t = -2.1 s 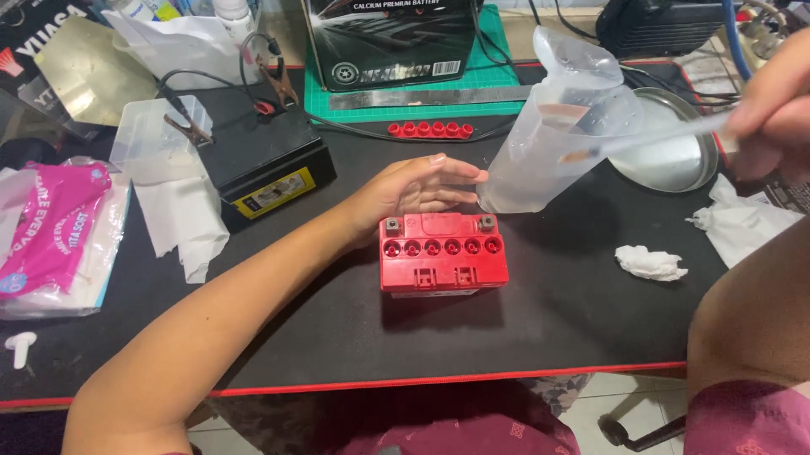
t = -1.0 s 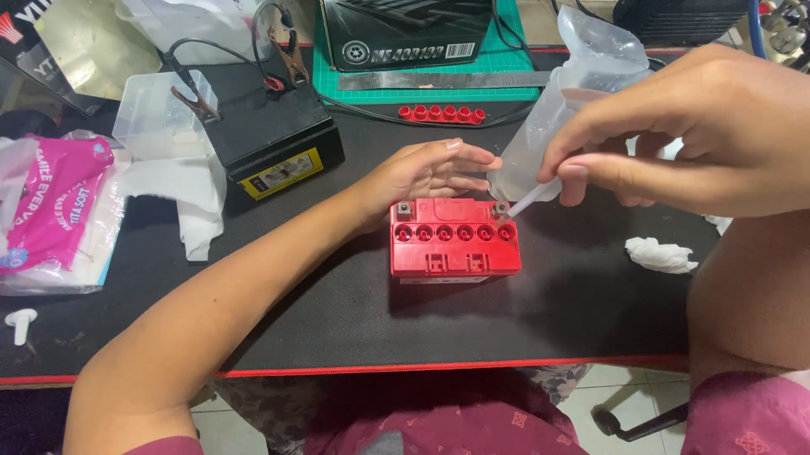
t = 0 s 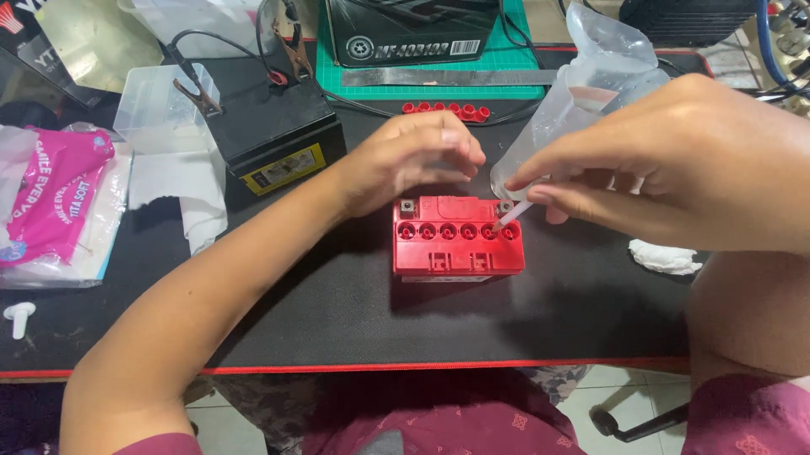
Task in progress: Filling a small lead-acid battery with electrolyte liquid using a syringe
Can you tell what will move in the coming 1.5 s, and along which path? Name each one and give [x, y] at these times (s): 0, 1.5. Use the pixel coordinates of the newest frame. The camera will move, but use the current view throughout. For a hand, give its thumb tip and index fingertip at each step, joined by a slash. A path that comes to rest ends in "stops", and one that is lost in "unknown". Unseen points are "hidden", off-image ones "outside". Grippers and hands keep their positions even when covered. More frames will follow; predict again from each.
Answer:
slim clear plastic syringe: [524, 205] [512, 193]
left hand: [457, 142]/[471, 159] [495, 233]/[495, 223]
right hand: [549, 193]/[520, 191] [534, 181]/[508, 167]

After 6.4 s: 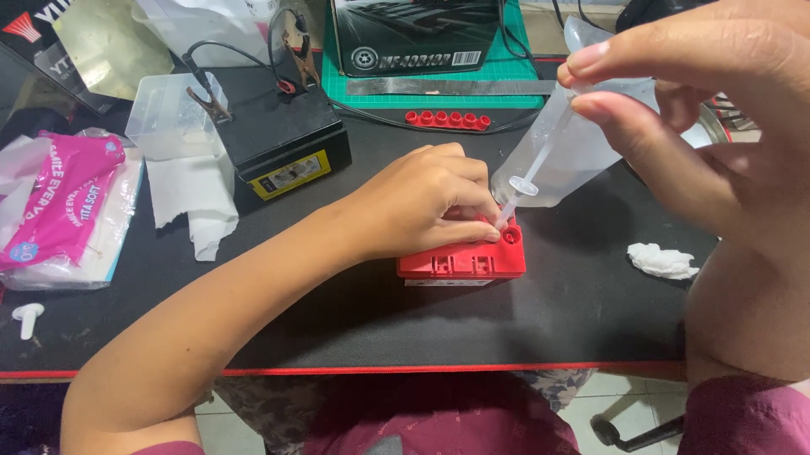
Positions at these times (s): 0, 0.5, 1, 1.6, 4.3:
slim clear plastic syringe: [524, 185] [524, 184] [528, 187] [557, 201] [724, 77]
left hand: [495, 237]/[495, 228] [495, 237]/[495, 228] [496, 238]/[495, 227] [506, 237]/[511, 228] [501, 177]/[515, 139]

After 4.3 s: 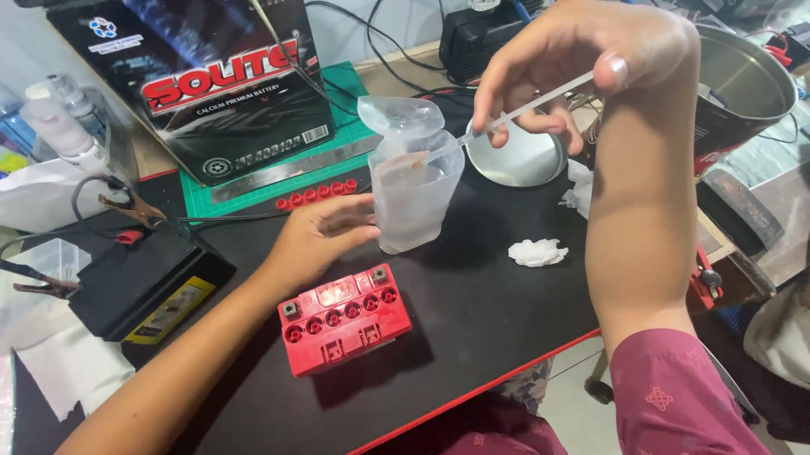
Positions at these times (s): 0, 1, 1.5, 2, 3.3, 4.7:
slim clear plastic syringe: [473, 135] [405, 164] [405, 160] [407, 163] [427, 159] [485, 153]
right hand: outside/[497, 52] [445, 136]/[413, 159] [441, 132]/[408, 149] [416, 135]/[404, 159] [455, 158]/[433, 155] [532, 158]/[522, 144]

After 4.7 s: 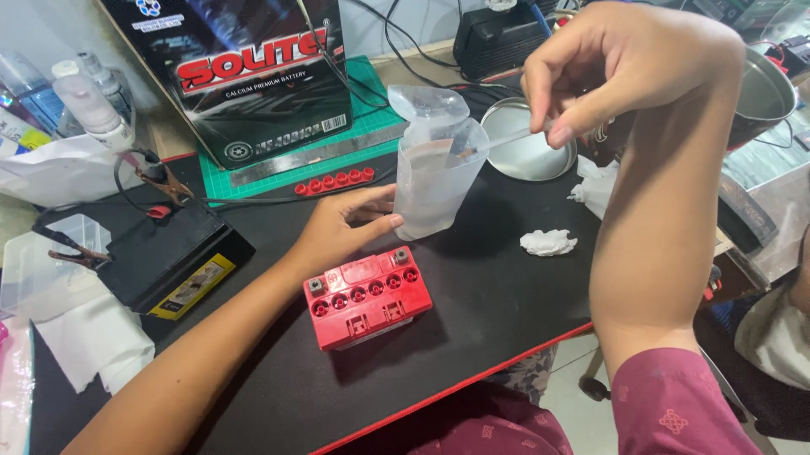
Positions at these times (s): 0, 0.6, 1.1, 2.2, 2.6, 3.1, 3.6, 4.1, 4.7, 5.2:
slim clear plastic syringe: [509, 138] [471, 173] [407, 254] [401, 266] [402, 265] [396, 268] [390, 261] [390, 253] stops
left hand: [397, 224]/[400, 186] [345, 224]/[361, 220] [387, 279]/[394, 264] [394, 287]/[390, 277] stops
right hand: [554, 143]/[544, 130] [506, 153]/[499, 147] [427, 242]/[426, 245] [420, 269]/[379, 285] [426, 257]/[414, 261] [415, 258]/[403, 268] [401, 250]/[390, 252] [388, 229]/[369, 210] [376, 213]/[371, 193] [374, 212]/[385, 190]

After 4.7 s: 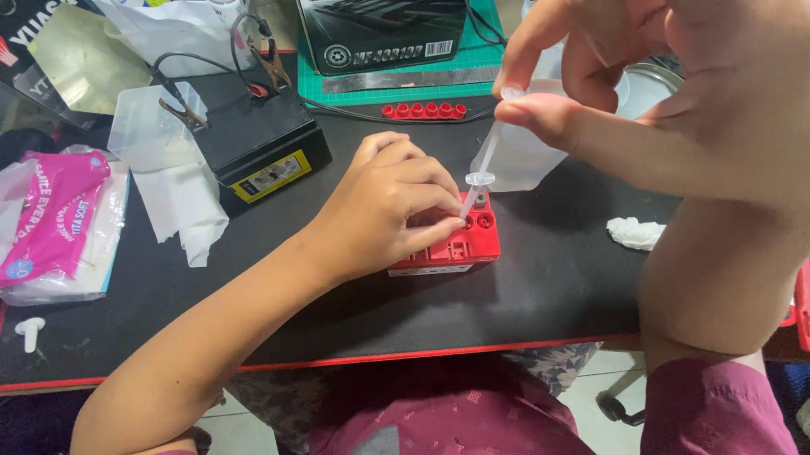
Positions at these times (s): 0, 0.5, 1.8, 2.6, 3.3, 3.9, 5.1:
slim clear plastic syringe: [480, 179] [479, 181] [475, 180] [478, 179] [479, 180] [478, 178] [500, 202]
right hand: [491, 127]/[497, 98] [489, 125]/[514, 97] [481, 109]/[547, 91] [494, 108]/[584, 102] [514, 108]/[610, 66] [504, 107]/[602, 83] [558, 190]/[488, 219]

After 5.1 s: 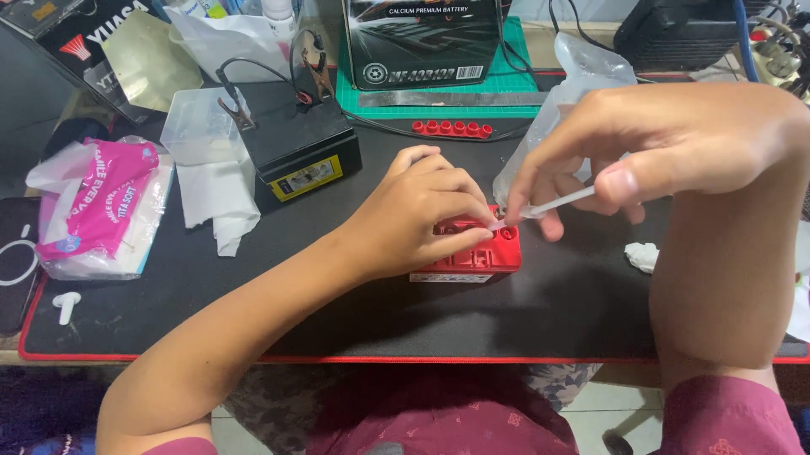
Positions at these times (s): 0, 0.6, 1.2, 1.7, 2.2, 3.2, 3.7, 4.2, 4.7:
slim clear plastic syringe: [532, 212] [607, 190] [799, 68] [807, 64] outside [773, 66] [762, 64] [761, 71] [739, 75]
left hand: [489, 234]/[491, 228] [426, 146]/[490, 190] [420, 143]/[489, 204] [497, 151]/[505, 142] [499, 178]/[508, 162] [502, 170]/[512, 163] [504, 163]/[509, 146] [522, 188]/[538, 147] [520, 187]/[535, 145]
right hand: [598, 196]/[520, 227] [793, 133]/[592, 203] outside outside outside/[809, 62] outside/[797, 65] outside/[743, 65] outside/[742, 82] outside/[746, 78]

